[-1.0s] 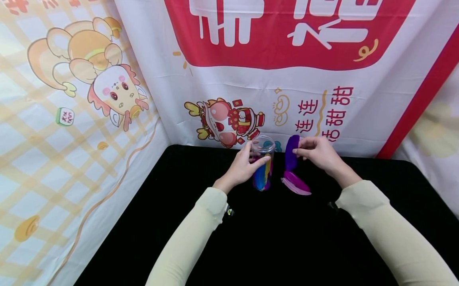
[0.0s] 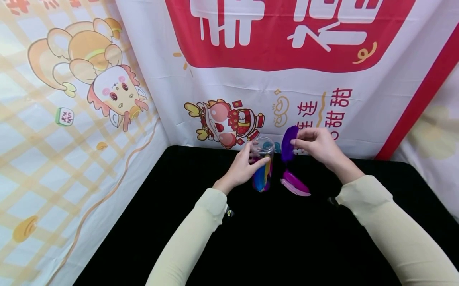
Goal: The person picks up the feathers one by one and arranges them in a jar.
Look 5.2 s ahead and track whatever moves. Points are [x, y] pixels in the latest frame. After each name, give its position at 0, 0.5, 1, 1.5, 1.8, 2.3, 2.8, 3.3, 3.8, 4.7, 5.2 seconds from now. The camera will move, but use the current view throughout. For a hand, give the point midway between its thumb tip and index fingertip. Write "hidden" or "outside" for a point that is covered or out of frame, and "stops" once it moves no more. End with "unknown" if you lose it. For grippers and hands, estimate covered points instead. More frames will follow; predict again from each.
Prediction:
dark purple feather: [288, 144] [286, 135] [281, 128] [274, 126] [271, 131] [267, 142] [260, 178] stops
right hand: [288, 142] [287, 134] [282, 127] [274, 125] [272, 129] [268, 139] [266, 140] [275, 144] [285, 159] [287, 175] [287, 179]

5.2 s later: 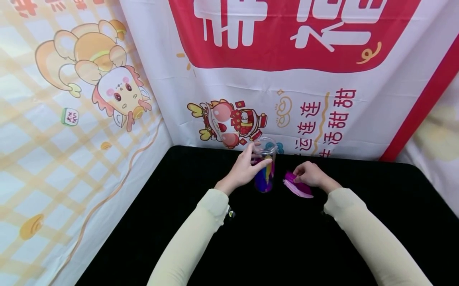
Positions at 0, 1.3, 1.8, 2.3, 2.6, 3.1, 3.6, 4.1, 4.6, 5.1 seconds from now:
magenta feather: [298, 183] [300, 170] [299, 164] [296, 157] [295, 153] [292, 141] [286, 134] [280, 128] [273, 136] [269, 146]
right hand: [290, 179] [296, 165] [295, 158] [291, 151] [292, 146] [289, 135] [284, 127] [279, 122] [271, 129] [268, 137]

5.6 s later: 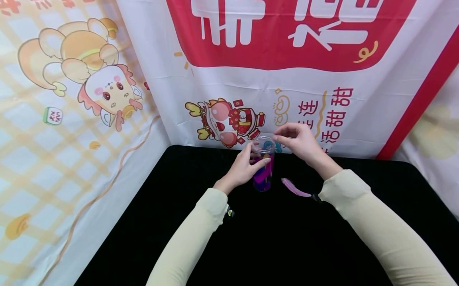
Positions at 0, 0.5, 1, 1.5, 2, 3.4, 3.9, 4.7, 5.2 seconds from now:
light pink feather: [295, 189] [295, 189] [295, 189] [295, 189] [295, 190] [291, 174] [291, 160] [282, 138] [275, 132]
right hand: [270, 136] [278, 153] [283, 168] [285, 177] [283, 180] [285, 165] [285, 151] [281, 129] [273, 122]

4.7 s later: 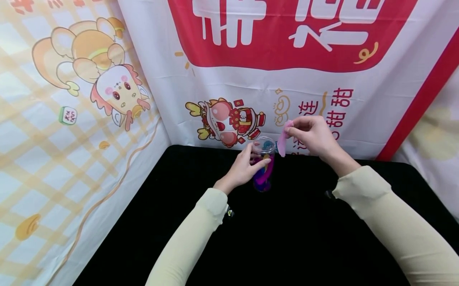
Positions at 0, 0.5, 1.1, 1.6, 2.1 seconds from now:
light pink feather: [283, 138] [276, 132] [269, 136] [264, 148] [264, 156]
right hand: [281, 129] [274, 122] [267, 125] [263, 138] [261, 141]

